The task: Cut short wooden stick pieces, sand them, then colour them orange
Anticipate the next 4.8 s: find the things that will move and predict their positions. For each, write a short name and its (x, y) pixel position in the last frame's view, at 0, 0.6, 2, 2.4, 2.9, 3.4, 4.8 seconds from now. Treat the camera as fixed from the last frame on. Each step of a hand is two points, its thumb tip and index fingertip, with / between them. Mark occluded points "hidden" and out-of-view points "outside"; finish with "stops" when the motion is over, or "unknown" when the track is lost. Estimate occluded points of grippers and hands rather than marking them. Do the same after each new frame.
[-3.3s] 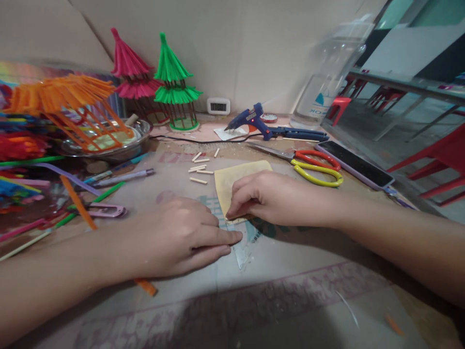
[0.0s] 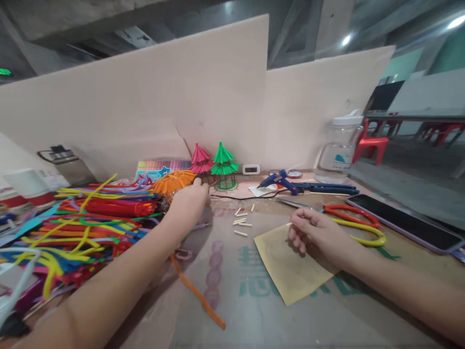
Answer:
short wooden stick: (289, 224) (293, 241) hidden hidden hidden (281, 240) (279, 246)
left hand: (205, 195)/(204, 197) (286, 276)/(275, 252) (288, 279)/(280, 254) (289, 277)/(280, 254) (287, 277)/(281, 254) (281, 248)/(276, 252) (276, 247)/(278, 245)
right hand: (285, 214)/(291, 224) (306, 251)/(298, 254) (290, 261)/(294, 266) (292, 263)/(295, 271) (294, 260)/(297, 268) (282, 240)/(280, 236) (277, 252)/(282, 255)

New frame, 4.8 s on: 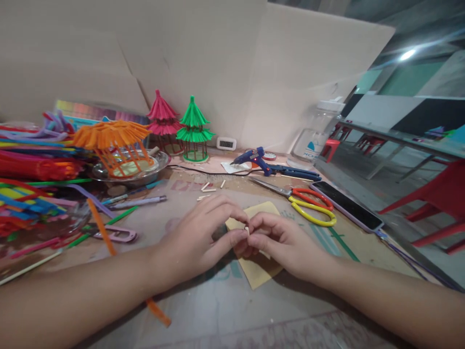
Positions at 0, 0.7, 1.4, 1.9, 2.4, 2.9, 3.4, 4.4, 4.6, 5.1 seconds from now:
yellow sandpaper sheet: (259, 254) (259, 254) (259, 254) (259, 254) (259, 254) (259, 254) (259, 254) (252, 244) stops
short wooden stick: (246, 230) (246, 230) (245, 229) (246, 229) (246, 232) (249, 233) (257, 234) hidden hidden hidden
left hand: (243, 231)/(245, 228) (244, 229)/(242, 227) (243, 230)/(241, 230) (239, 227)/(237, 226) (240, 225)/(237, 227) (247, 235)/(240, 236) (250, 241)/(244, 244) (247, 266)/(248, 226) stops
right hand: (244, 237)/(248, 239) (242, 238)/(245, 239) (242, 230)/(241, 228) unknown

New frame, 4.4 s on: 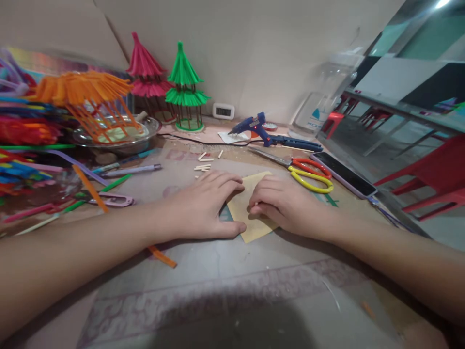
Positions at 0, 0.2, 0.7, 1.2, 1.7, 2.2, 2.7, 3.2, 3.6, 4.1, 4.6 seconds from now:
left hand: (243, 228)/(244, 194) (243, 228)/(244, 194) (243, 229)/(243, 193) (243, 229)/(242, 194) (242, 230)/(243, 195) (242, 230)/(242, 194) (242, 229)/(243, 195) (241, 230)/(243, 195) (241, 230)/(241, 199) (239, 229)/(240, 202) (239, 229)/(242, 198)
right hand: (248, 209)/(251, 215) (247, 209)/(250, 216) (245, 210)/(249, 217) (243, 209)/(248, 216) (242, 210)/(247, 216) (240, 209)/(246, 214) (239, 208)/(244, 214) (239, 208)/(245, 214) (239, 211)/(245, 218) stops

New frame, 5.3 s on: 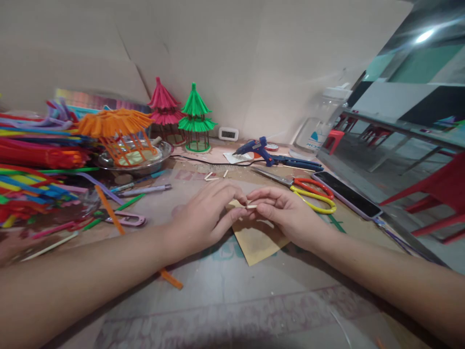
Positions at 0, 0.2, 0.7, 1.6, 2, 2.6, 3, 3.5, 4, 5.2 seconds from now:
short wooden stick: (251, 207) (249, 209) (249, 208) (253, 211) (252, 210) (242, 203) (240, 181) (235, 163) (245, 171) (250, 180)
scissors with red and yellow handles: (296, 186) (296, 186) (296, 186) (296, 186) (296, 186) (296, 186) (299, 177) (302, 166) (288, 197) (291, 204)
left hand: (244, 208)/(245, 209) (245, 208)/(244, 209) (249, 207)/(247, 206) (252, 221)/(249, 201) (254, 221)/(243, 206) (248, 209)/(245, 216) (244, 191)/(242, 191) (240, 173)/(238, 175) (242, 181)/(247, 178) (247, 189)/(248, 190)
right hand: (254, 206)/(249, 200) (248, 213)/(247, 216) (248, 212)/(246, 219) (253, 207)/(249, 217) (247, 215)/(249, 214) (257, 205)/(256, 198) unknown

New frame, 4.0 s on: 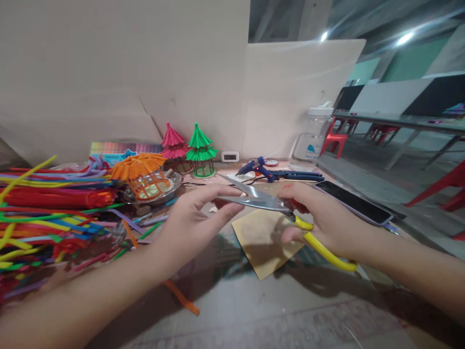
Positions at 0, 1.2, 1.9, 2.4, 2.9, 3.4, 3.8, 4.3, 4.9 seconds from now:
scissors with red and yellow handles: (288, 212) (292, 219) (301, 211) (293, 216) (294, 218) (301, 200) (300, 205) (293, 215) (294, 215)
left hand: (242, 205)/(245, 202) (246, 211)/(248, 212) (245, 204)/(245, 205) (244, 206)/(249, 212) (242, 206)/(245, 212) (244, 203)/(246, 207) (241, 198)/(245, 203) (242, 202)/(249, 206) (237, 202)/(244, 207)
right hand: (274, 234)/(270, 203) (275, 240)/(282, 221) (277, 229)/(272, 202) (275, 245)/(278, 216) (280, 237)/(286, 217) (280, 214)/(283, 200) (283, 221)/(277, 199) (275, 244)/(268, 205) (276, 247)/(288, 216)

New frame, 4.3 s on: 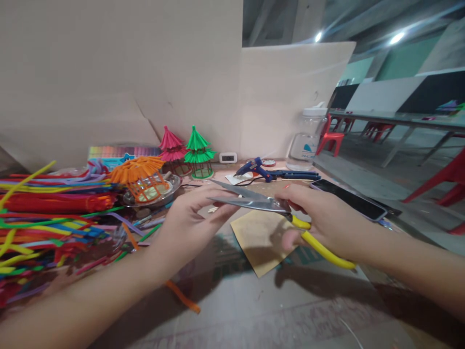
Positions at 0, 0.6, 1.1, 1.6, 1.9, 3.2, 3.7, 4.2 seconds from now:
short wooden stick: (240, 197) (239, 199) (239, 204) (234, 191) (232, 194) (239, 206) (240, 208) hidden
scissors with red and yellow handles: (288, 213) (289, 213) (289, 214) (293, 194) (285, 192) (285, 198) stops
left hand: (238, 203)/(245, 206) (234, 202)/(241, 207) (235, 206)/(246, 209) (237, 197)/(239, 193) (239, 197)/(237, 196) (239, 198)/(235, 208) (241, 201)/(237, 208) (246, 209)/(241, 215)
right hand: (272, 242)/(265, 205) (273, 245)/(285, 215) (275, 233)/(285, 218) (277, 206)/(282, 191) (282, 202)/(278, 184) unknown

